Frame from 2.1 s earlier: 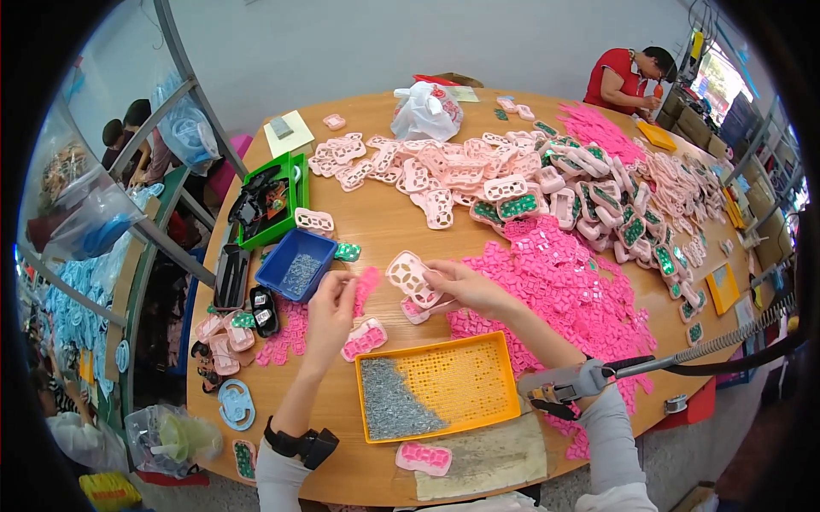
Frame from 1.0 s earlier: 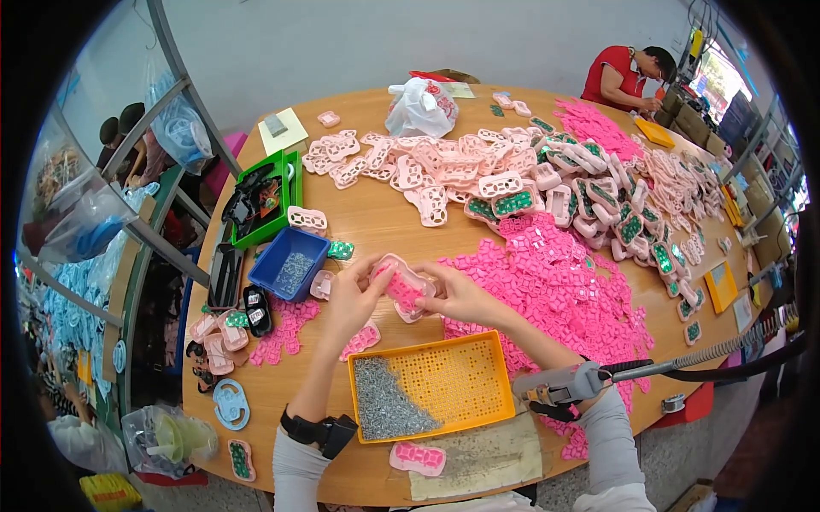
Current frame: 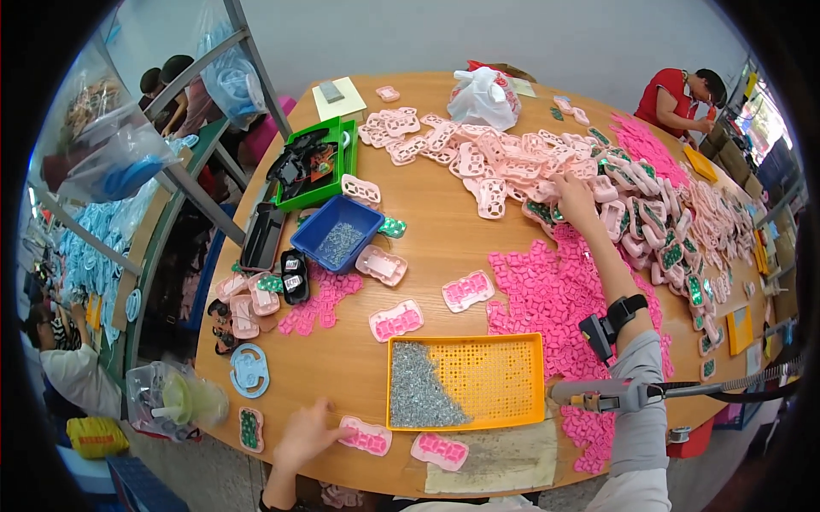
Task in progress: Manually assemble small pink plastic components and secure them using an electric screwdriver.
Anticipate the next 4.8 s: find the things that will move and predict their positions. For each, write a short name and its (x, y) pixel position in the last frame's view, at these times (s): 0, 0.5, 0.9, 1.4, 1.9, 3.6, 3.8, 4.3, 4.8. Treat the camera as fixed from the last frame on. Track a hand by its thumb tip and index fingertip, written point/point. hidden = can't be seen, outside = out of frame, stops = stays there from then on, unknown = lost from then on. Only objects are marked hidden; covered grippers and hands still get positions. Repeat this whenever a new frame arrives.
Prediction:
pale pink perforated front shell: (547, 191) (537, 250) (484, 263) (466, 278) (459, 293) (456, 324) stops
bright pink button insert: hidden (333, 298) (360, 299) (446, 262) (455, 295) (456, 324) stops
pale pink perforated front shell: hidden hidden hidden hidden hidden hidden hidden (539, 172) (472, 257)
bright pink button insert: hidden hidden hidden hidden hidden (310, 317) (310, 317) (306, 315) (439, 270)
left hand: (344, 425)/(329, 407) (342, 311)/(330, 287) (364, 293)/(359, 285) (446, 259)/(444, 239) (454, 289)/(456, 278) (375, 318)/(369, 300) (318, 331)/(305, 311) (315, 329)/(309, 315) (436, 279)/(432, 267)
right hand: (559, 197)/(554, 176) (534, 254)/(529, 230) (491, 269)/(478, 244) (467, 274)/(450, 256) (464, 304)/(450, 273) (564, 229)/(555, 205) (542, 197)/(546, 183) (527, 173)/(532, 162) (486, 255)/(476, 240)

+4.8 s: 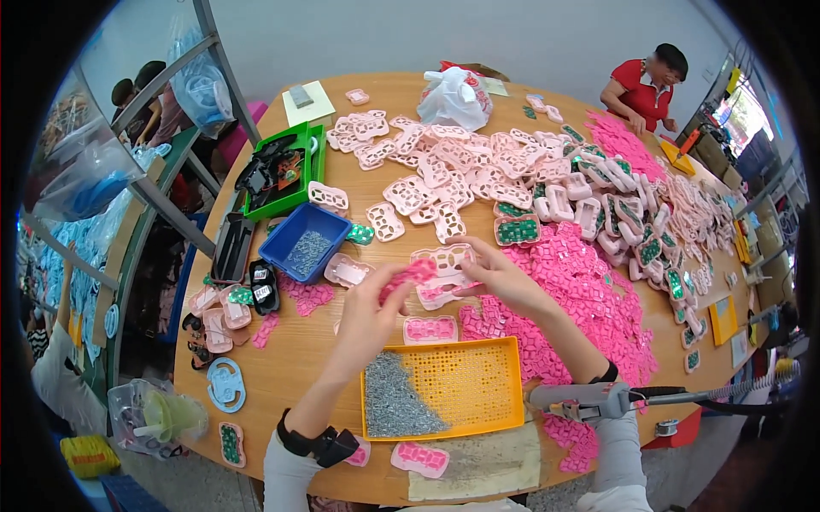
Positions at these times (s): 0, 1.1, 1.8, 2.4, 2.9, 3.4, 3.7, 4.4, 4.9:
pale pink perforated front shell: (443, 262) (300, 373) (324, 402) stops
bright pink button insert: (409, 278) (304, 374) (321, 396) stops
pale pink perforated front shell: hidden (507, 190) (499, 215) (443, 275) (441, 282) (291, 367) (284, 385) stops
bright pink button insert: hidden hidden (312, 292) (374, 297) (439, 281) (291, 367) (283, 385) stops
pale pink perforated front shell: (450, 224) (450, 224) (450, 224) (450, 224) (450, 224) (450, 224) (455, 224) (453, 239) (429, 286)
bright pink button insert: hidden hidden hidden (300, 326) (300, 326) (300, 326) (300, 326) (294, 323) (429, 278)
left hand: (408, 286)/(404, 274) (304, 372)/(303, 364) (311, 297)/(305, 292) (372, 299)/(367, 280) (415, 284)/(390, 276) (284, 365)/(282, 360) (276, 389)/(271, 386) (292, 327)/(286, 317) (387, 300)/(406, 275)
right hand: (459, 259)/(449, 243) (506, 197)/(509, 186) (506, 221)/(503, 205) (452, 271)/(447, 260) (444, 277)/(439, 270) (454, 235)/(450, 224) (467, 237)/(467, 219) (458, 257)/(465, 230) (443, 270)/(429, 260)

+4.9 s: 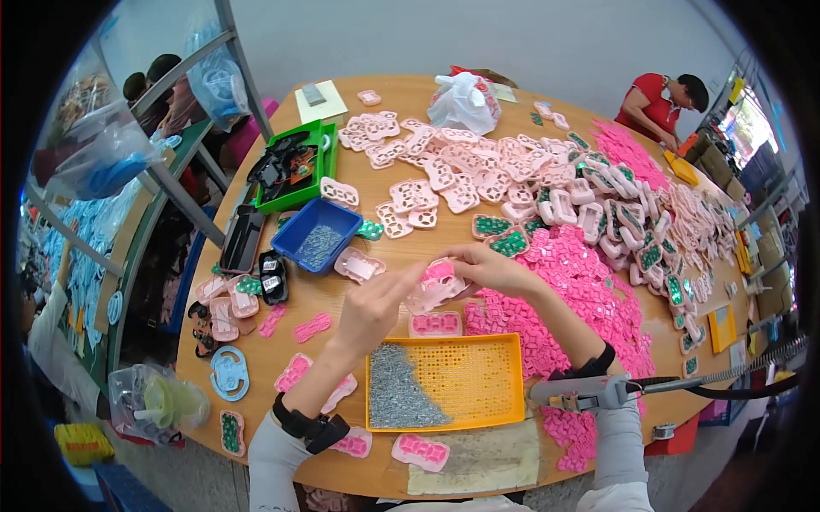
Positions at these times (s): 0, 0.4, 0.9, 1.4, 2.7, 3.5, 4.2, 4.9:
pale pink perforated front shell: (437, 280) (440, 290) (432, 294) (419, 275) hidden (417, 276) stops
bright pink button insert: (438, 273) (440, 287) (430, 294) (419, 272) hidden (417, 275) stops
pale pink perforated front shell: (423, 218) (423, 218) (423, 218) (423, 218) (434, 279) (437, 284) (429, 301) (450, 331)
bright pink button insert: hidden hidden hidden hidden (411, 282) (445, 300) (428, 307) (450, 336)
left hand: (397, 291)/(417, 267) (405, 305)/(421, 278) (416, 306)/(414, 280) (408, 284)/(401, 270) (402, 290)/(406, 272) (408, 311)/(438, 300) (415, 312)/(409, 274) (438, 339)/(435, 318)
right hand: (452, 266)/(438, 256) (447, 271)/(433, 274) (442, 279)/(431, 269) (447, 237)/(438, 216) (451, 255)/(437, 266) (450, 277)/(435, 274) (447, 303)/(434, 285) (471, 331)/(454, 308)

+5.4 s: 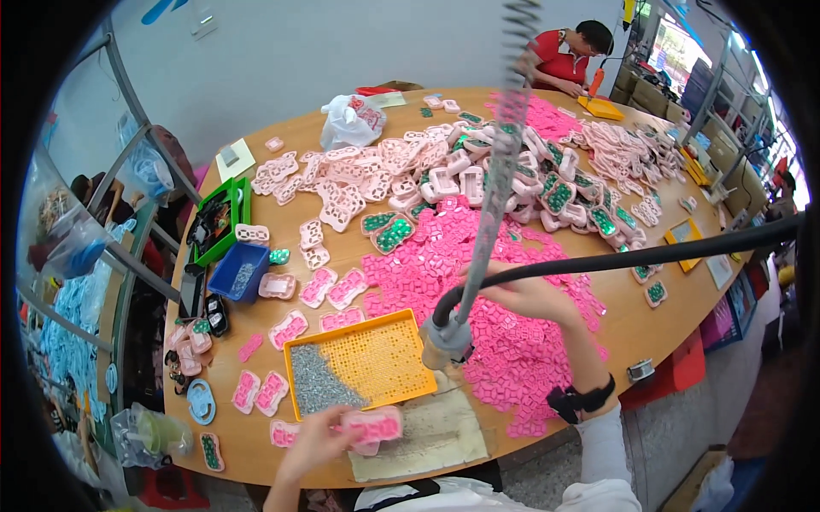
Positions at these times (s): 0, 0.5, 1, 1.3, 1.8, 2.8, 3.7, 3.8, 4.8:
pale pink perforated front shell: (372, 425) (429, 431) (423, 429) (423, 429) (424, 432) (420, 429) (420, 429) (420, 429) hidden
bright pink button insert: (373, 429) (429, 433) (425, 431) (425, 431) (425, 436) (420, 432) (420, 432) (420, 432) hidden
pale pink shell with pink buttons: (363, 445) (363, 445) (354, 438) stops
pink back shell with green circuit board: hidden hidden hidden hidden hidden (536, 337) (417, 488) (411, 464) (421, 432)
left hand: (360, 425)/(357, 411) (411, 442)/(405, 423) (328, 444)/(320, 432) (386, 458)/(380, 428) (424, 449)/(421, 412) (433, 451)/(428, 416) outside/(416, 470) (421, 500)/(411, 451) (403, 455)/(399, 412)
right hand: (471, 292)/(461, 277) (520, 244)/(522, 228) (516, 234)/(516, 220) (514, 232)/(513, 218) (514, 221)/(515, 219) (565, 323)/(541, 310) (432, 478)/(416, 461) (443, 469)/(435, 441) (439, 451)/(435, 415)

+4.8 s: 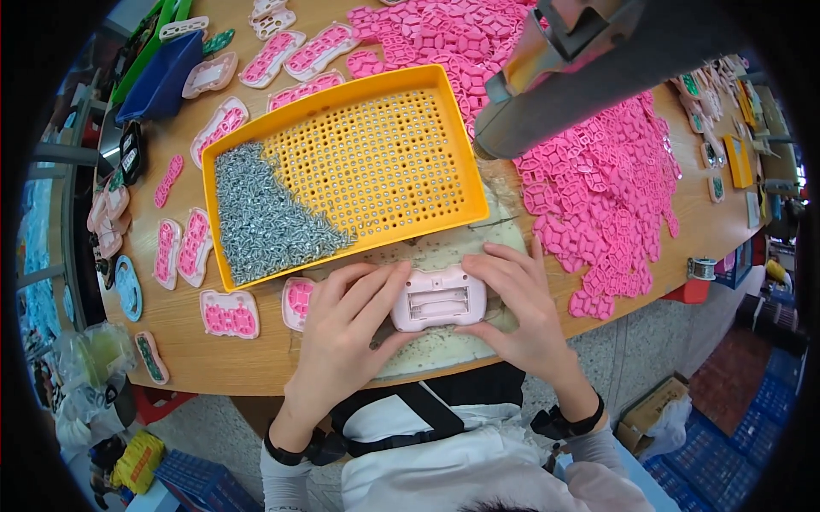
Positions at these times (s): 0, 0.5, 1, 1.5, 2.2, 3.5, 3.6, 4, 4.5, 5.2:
pink back shell with green circuit board: (438, 298) (440, 298) (449, 299) (434, 292) (457, 301) (459, 306) (460, 307) (463, 305) stops
gray electric screwdriver: (602, 64) (602, 64) (602, 64) (602, 64) (643, 259) (588, 333) (586, 333) (564, 328) (614, 253) (647, 291)
left hand: (405, 335)/(403, 261) (407, 337)/(406, 270) (414, 333)/(429, 276) (465, 336)/(511, 288) (485, 344)/(506, 294) (486, 349)/(496, 310) (486, 351)/(494, 313) (485, 350)/(495, 318) (482, 350)/(498, 311) (488, 350)/(500, 318)
right hand: (462, 329)/(466, 268) (468, 329)/(466, 270) (473, 325)/(466, 266) (576, 161)/(580, 36) (705, 236)/(573, 95) (557, 383)/(568, 313) (548, 373)/(560, 313) (473, 344)/(476, 311) (569, 376)/(517, 168) (595, 307)/(594, 238)

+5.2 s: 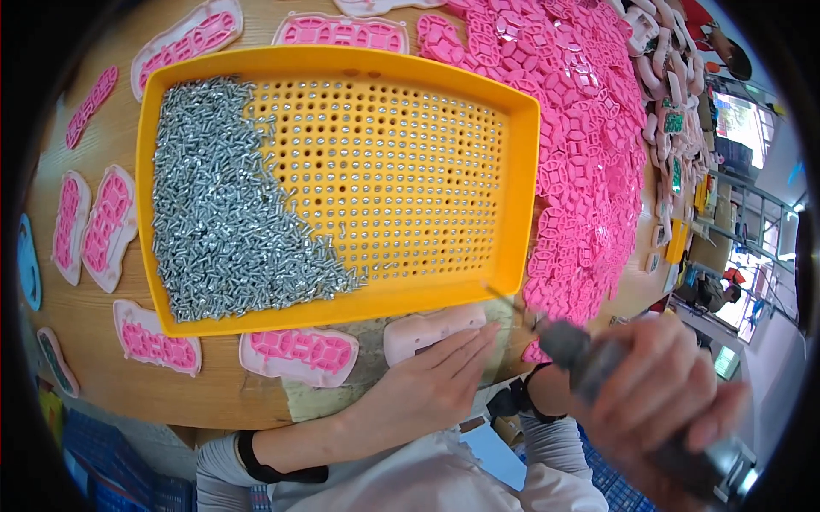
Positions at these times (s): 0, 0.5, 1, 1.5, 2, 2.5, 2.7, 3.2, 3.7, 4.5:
pink back shell with green circuit board: (434, 334) (434, 333) (426, 331) (431, 332) (430, 335) (422, 327) stops
gray electric screwdriver: (637, 402) (547, 446) (522, 450) (638, 376) (634, 373) (635, 438) (599, 439) (571, 439) (640, 403) (617, 375)
left hand: (453, 388)/(469, 359) (466, 392)/(492, 354) (470, 378)/(496, 334) (450, 385)/(469, 350) (447, 387)/(466, 353) (450, 371)/(460, 348) (451, 369)/(457, 351) (451, 371)/(457, 354) (443, 369)/(457, 348) (444, 388)/(465, 350)
right hand: (664, 464)/(676, 432) outside/(570, 508) outside/(519, 511) (637, 417)/(659, 376) (605, 413)/(633, 365) (646, 493)/(660, 461) (605, 477)/(615, 463) (547, 471)/(553, 462) (653, 499)/(670, 452) (583, 425)/(588, 375)

